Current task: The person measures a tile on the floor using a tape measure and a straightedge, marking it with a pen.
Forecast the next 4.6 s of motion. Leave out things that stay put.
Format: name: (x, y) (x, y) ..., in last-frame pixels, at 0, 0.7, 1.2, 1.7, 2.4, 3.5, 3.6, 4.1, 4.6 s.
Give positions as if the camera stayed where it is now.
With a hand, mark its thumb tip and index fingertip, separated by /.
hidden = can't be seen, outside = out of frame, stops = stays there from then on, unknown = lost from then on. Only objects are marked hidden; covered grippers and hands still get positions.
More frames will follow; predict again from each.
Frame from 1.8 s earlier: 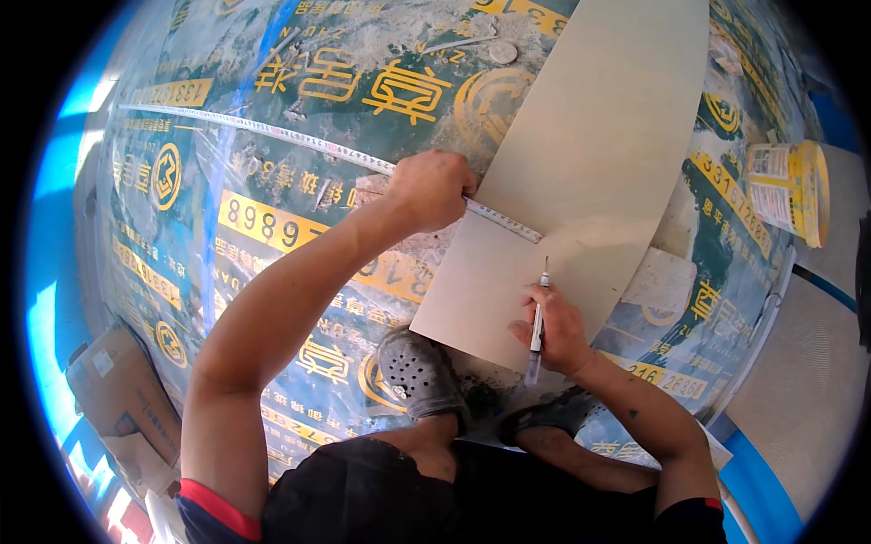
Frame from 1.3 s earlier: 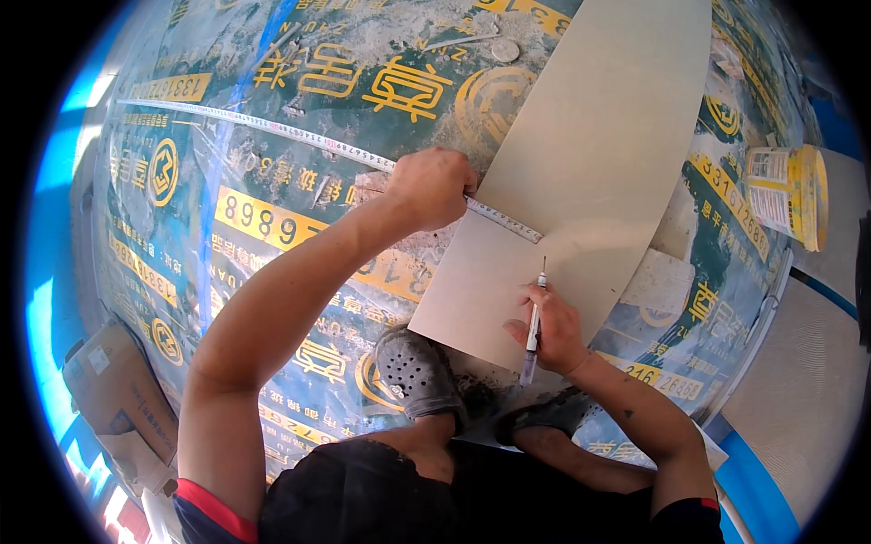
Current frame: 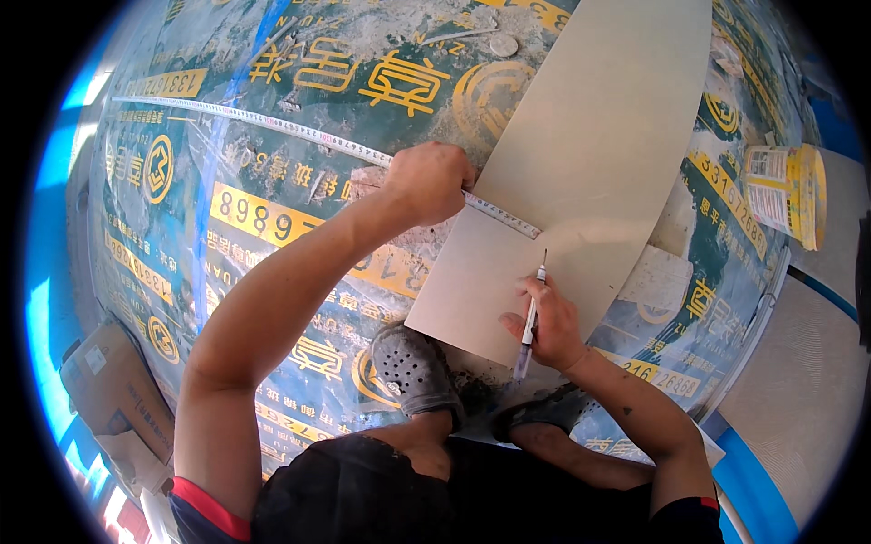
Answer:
white marker pen: (531, 316) (535, 307) (535, 307) (535, 306) (534, 305) (525, 299) (523, 298) (532, 308) (673, 308)
left hand: (446, 187)/(458, 191) (445, 191)/(456, 193) (448, 187)/(463, 191) (447, 189)/(458, 191) (445, 190)/(458, 191) (446, 191)/(451, 185) (446, 192)/(450, 184) (446, 190)/(451, 185) (428, 172)/(436, 163)
right hand: (503, 319)/(523, 284) (505, 306)/(526, 273) (505, 309)/(527, 272) (504, 310)/(527, 272) (503, 308)/(526, 271) (502, 293)/(518, 274) (500, 293)/(517, 274) (506, 296)/(519, 276) (646, 291)/(660, 262)

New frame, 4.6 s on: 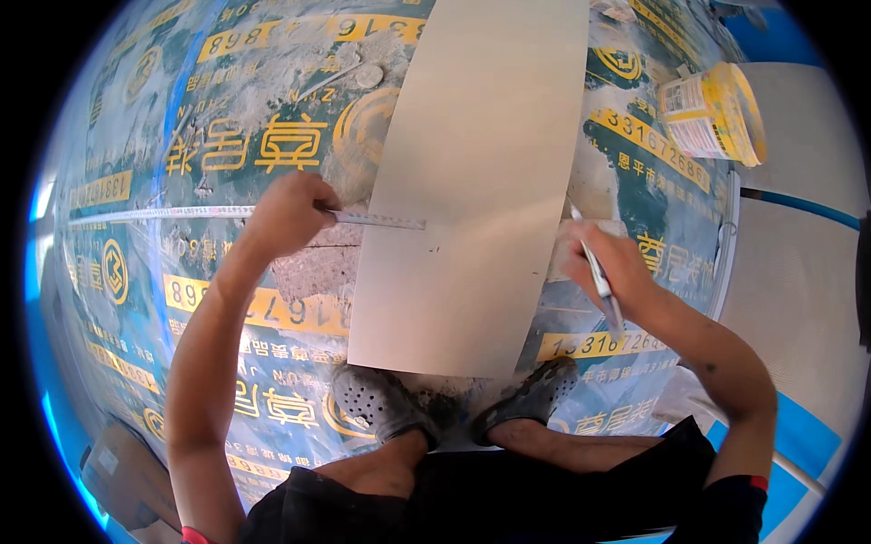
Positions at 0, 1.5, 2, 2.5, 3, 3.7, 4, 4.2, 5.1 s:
long measuring tape strip: (229, 212) (360, 249) (365, 258) (363, 260) (367, 256) (375, 251) (379, 251) (377, 255) (354, 251)
white marker pen: (599, 277) (591, 291) (598, 294) (597, 292) (648, 247) (642, 242) (634, 251) (611, 256) (495, 277)
left hand: (326, 221)/(331, 211) (483, 279)/(411, 250) unknown
right hand: (565, 269)/(570, 237) (581, 307)/(583, 303) (582, 300)/(583, 311) (580, 301)/(581, 310) (628, 246)/(620, 262) (627, 231)/(613, 245) (622, 238)/(604, 245) (588, 256)/(577, 244) (479, 280)/(464, 260)

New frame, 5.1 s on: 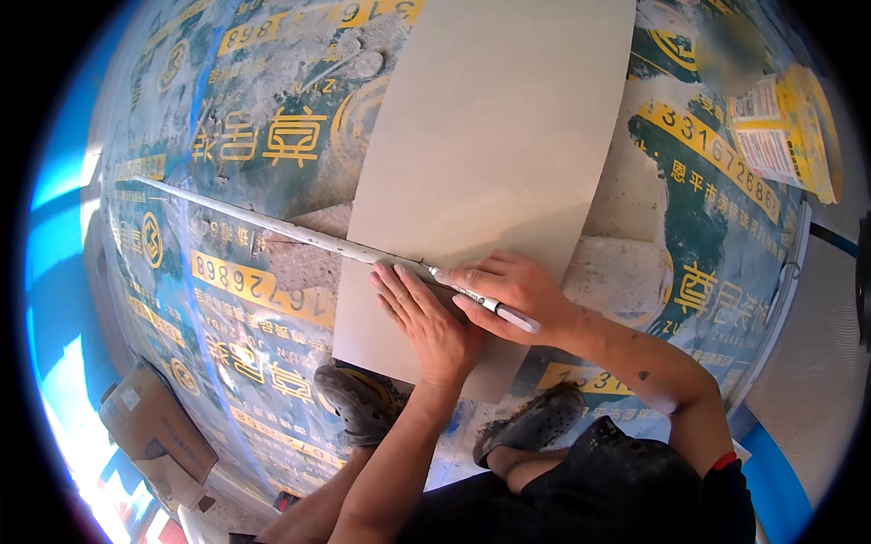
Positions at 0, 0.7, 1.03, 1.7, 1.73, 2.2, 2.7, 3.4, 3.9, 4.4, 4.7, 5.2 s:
long measuring tape strip: (347, 249) hidden hidden (342, 259) (338, 257) (305, 250) (82, 377) hidden hidden hidden hidden hidden
white marker pen: (483, 299) (600, 332) (620, 337) (580, 361) (581, 360) (629, 342) (725, 521) hidden hidden outside outside outside
right hand: (465, 300)/(449, 276) (580, 331)/(569, 310) (599, 335)/(591, 314) (576, 370)/(566, 350) (577, 377)/(567, 357) (620, 360)/(617, 346) (649, 532)/(719, 499) unknown

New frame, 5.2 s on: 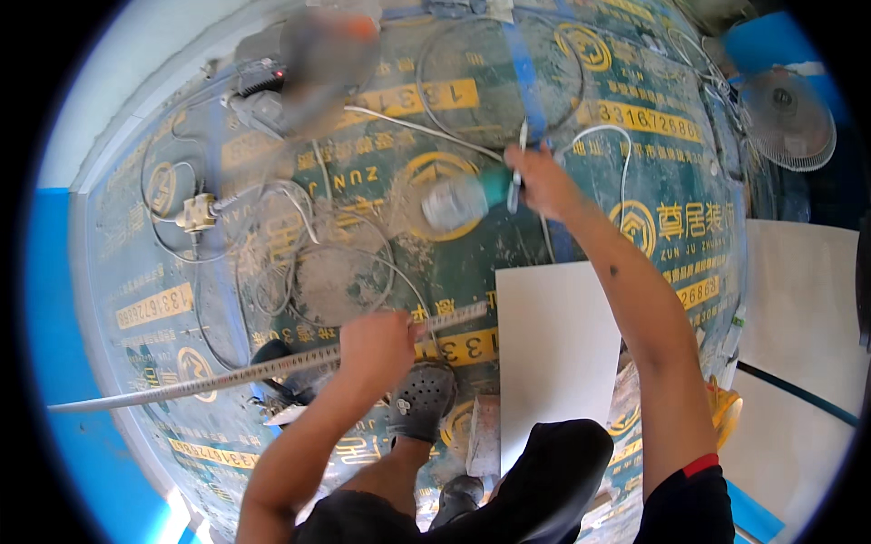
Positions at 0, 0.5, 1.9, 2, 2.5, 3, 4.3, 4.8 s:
long measuring tape strip: (279, 367) (340, 306) (345, 300) (347, 300) (346, 303) (349, 304) (351, 302) (334, 320)
white marker pen: (517, 170) (543, 267) (610, 303) (605, 303) (589, 305) (582, 308) (576, 313) (650, 348)
green angle grinder: (483, 190) (481, 154) stops
left hand: (417, 330)/(397, 339) (462, 284)/(444, 291) (466, 278)/(478, 272) (466, 279)/(478, 272) (465, 281)/(478, 274) (465, 281)/(476, 273) (466, 280)/(474, 272) (442, 318)/(446, 316)
right hand: (512, 192)/(501, 160) (520, 265)/(540, 258) (601, 281)/(587, 273) (595, 283)/(583, 273) (577, 288)/(571, 274) (567, 293)/(564, 279) (558, 295)/(558, 281) (637, 328)/(627, 311)

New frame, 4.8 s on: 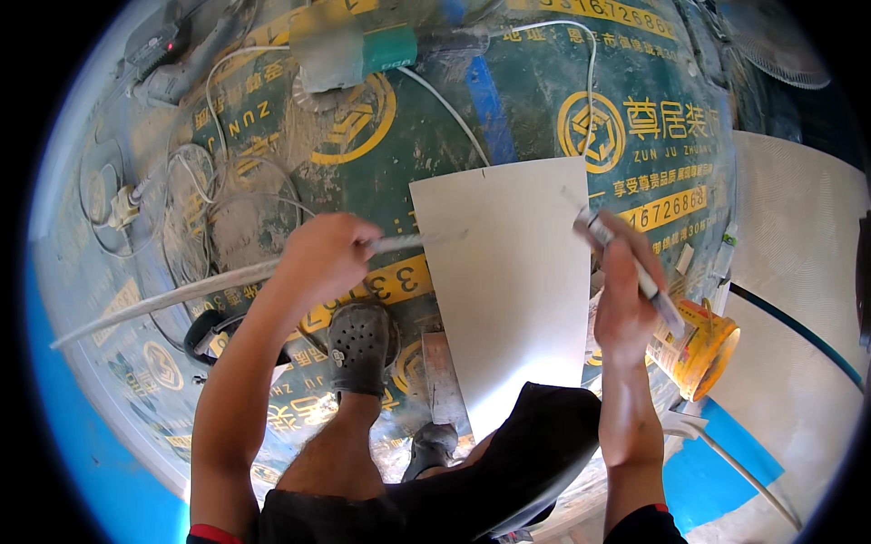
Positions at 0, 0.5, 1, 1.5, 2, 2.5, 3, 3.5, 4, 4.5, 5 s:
long measuring tape strip: (252, 273) (152, 242) (164, 262) (164, 262) (164, 262) (164, 262) (164, 262) (164, 262) (164, 262) (164, 262) hidden
white marker pen: (630, 269) (477, 331) (432, 377) (483, 334) (469, 335) (441, 259) (347, 203) (347, 203) (347, 203) (347, 203) hidden
handheld electric tile saw: (218, 337) (218, 337) (218, 337) (218, 337) (218, 337) (218, 337) (238, 353) (242, 411) (762, 509) (648, 511) (706, 481)
left hand: (359, 249)/(366, 246) (241, 276)/(237, 244) (418, 379)/(401, 379) (340, 338)/(345, 321) (398, 352)/(399, 335) (378, 281)/(382, 277) (192, 314)/(192, 321) (202, 414)/(190, 354) outside/(680, 470) unknown
right hand: (607, 243)/(592, 220) (469, 344)/(484, 348) (437, 395)/(457, 386) (483, 342)/(471, 351) (469, 348)/(454, 330) (466, 296)/(441, 292) (456, 337)/(436, 321) (656, 362)/(637, 344) (681, 536)/(630, 521) (641, 531)/(621, 525) (726, 521)/(714, 499)

